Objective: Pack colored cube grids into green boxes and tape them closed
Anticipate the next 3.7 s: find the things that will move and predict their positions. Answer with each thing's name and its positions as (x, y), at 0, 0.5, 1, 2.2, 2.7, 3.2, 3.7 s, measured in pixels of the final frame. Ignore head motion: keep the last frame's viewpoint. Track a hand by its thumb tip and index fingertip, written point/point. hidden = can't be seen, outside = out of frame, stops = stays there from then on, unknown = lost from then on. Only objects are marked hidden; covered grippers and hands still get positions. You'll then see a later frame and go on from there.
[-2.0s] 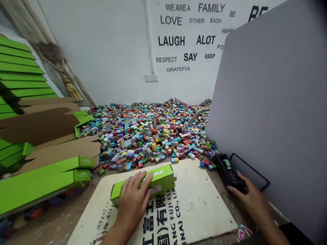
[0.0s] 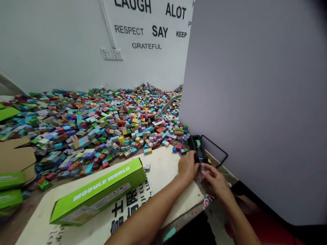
strip of clear tape: (202, 165) (208, 161) (207, 155) (209, 160) (179, 176) (99, 207) (96, 211)
left hand: (198, 164)/(197, 153) (197, 165)/(199, 156) (203, 152)/(200, 146) (200, 152)/(198, 142) (154, 187)/(156, 175) (89, 214)/(93, 204) (88, 217)/(97, 199)
right hand: (202, 171)/(201, 166) (207, 167)/(209, 159) (209, 161)/(211, 152) (205, 169)/(208, 156) (177, 178)/(178, 161) (93, 215)/(109, 178) (93, 216)/(106, 185)

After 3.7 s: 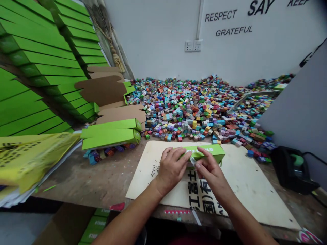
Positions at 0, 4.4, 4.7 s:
green Module World box: (197, 154) hidden outside

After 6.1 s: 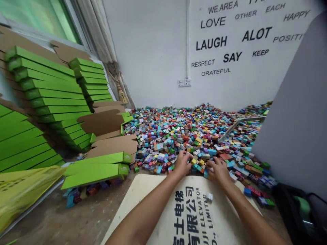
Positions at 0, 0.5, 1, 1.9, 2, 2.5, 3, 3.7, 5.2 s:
grid of pastel colored cubes: (198, 164) (195, 193) (191, 195) (196, 205) (195, 203) (198, 205) (198, 206) (196, 208) (195, 215)
left hand: (189, 164)/(192, 158) (183, 192)/(183, 182) (191, 181)/(191, 175) (190, 228)/(186, 192) (188, 221)/(187, 194) (190, 214)/(187, 188) (199, 231)/(194, 191) (191, 196)/(192, 182) (187, 241)/(188, 202)
right hand: (212, 170)/(208, 165) (208, 175)/(208, 165) (199, 185)/(196, 179) (212, 211)/(205, 186) (209, 212)/(196, 184) (219, 193)/(219, 190) (207, 197)/(203, 186) (211, 191)/(207, 186) (200, 202)/(192, 192)

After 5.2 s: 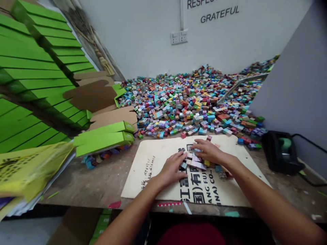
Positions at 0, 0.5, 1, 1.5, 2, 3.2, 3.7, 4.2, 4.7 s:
grid of pastel colored cubes: (194, 161) (193, 161) (196, 161) (201, 161) (198, 160) (201, 160) (200, 160) (200, 161) (204, 161)
left hand: (189, 176)/(188, 153) (191, 172)/(189, 153) (192, 172)/(191, 153) (198, 173)/(202, 161) (196, 169)/(202, 162) (201, 177)/(202, 149) (201, 175)/(202, 150) (201, 174)/(202, 152) (210, 180)/(209, 152)
right hand: (198, 152)/(191, 146) (198, 155)/(193, 148) (201, 160)/(195, 150) (205, 147)/(194, 148) (191, 147)/(187, 145) (220, 159)/(215, 147) (208, 168)/(203, 146) (215, 164)/(212, 162) (223, 156)/(219, 153)

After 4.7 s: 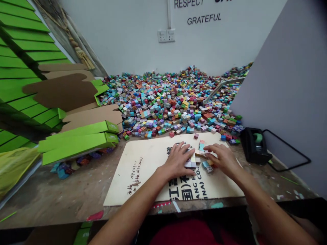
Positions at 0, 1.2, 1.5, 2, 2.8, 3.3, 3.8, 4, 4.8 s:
turquoise and pink cube strip: (202, 146) (202, 146) (202, 146) (202, 146) (202, 146) (202, 146) (202, 146) (206, 151) (188, 144)
left hand: (197, 177)/(195, 150) (199, 172)/(198, 152) (199, 172)/(198, 153) (200, 172)/(198, 152) (197, 173)/(197, 153) (196, 172)/(197, 153) (196, 173)/(197, 153) (195, 174)/(197, 151) (180, 168)/(177, 150)
right hand: (208, 153)/(205, 150) (203, 165)/(198, 157) (201, 164)/(199, 159) (204, 163)/(200, 162) (202, 172)/(199, 165) (202, 172)/(199, 168) (200, 167)/(201, 163) (209, 153)/(206, 150) (191, 142)/(188, 141)

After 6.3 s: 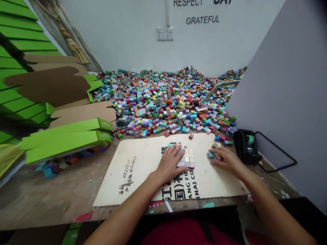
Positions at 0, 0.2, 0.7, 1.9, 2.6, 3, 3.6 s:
grid of pastel colored cubes: (183, 158) (183, 158) hidden (183, 158) (182, 158) (181, 157) (171, 156)
blue, yellow and orange cube clump: (213, 155) (195, 144) (185, 145) (186, 147) (186, 149) hidden hidden
right hand: (212, 160)/(207, 152) (194, 146)/(191, 141) (183, 144)/(182, 140) (188, 148)/(183, 147) (196, 148)/(191, 144) (193, 142)/(187, 136) (212, 141)/(211, 134)

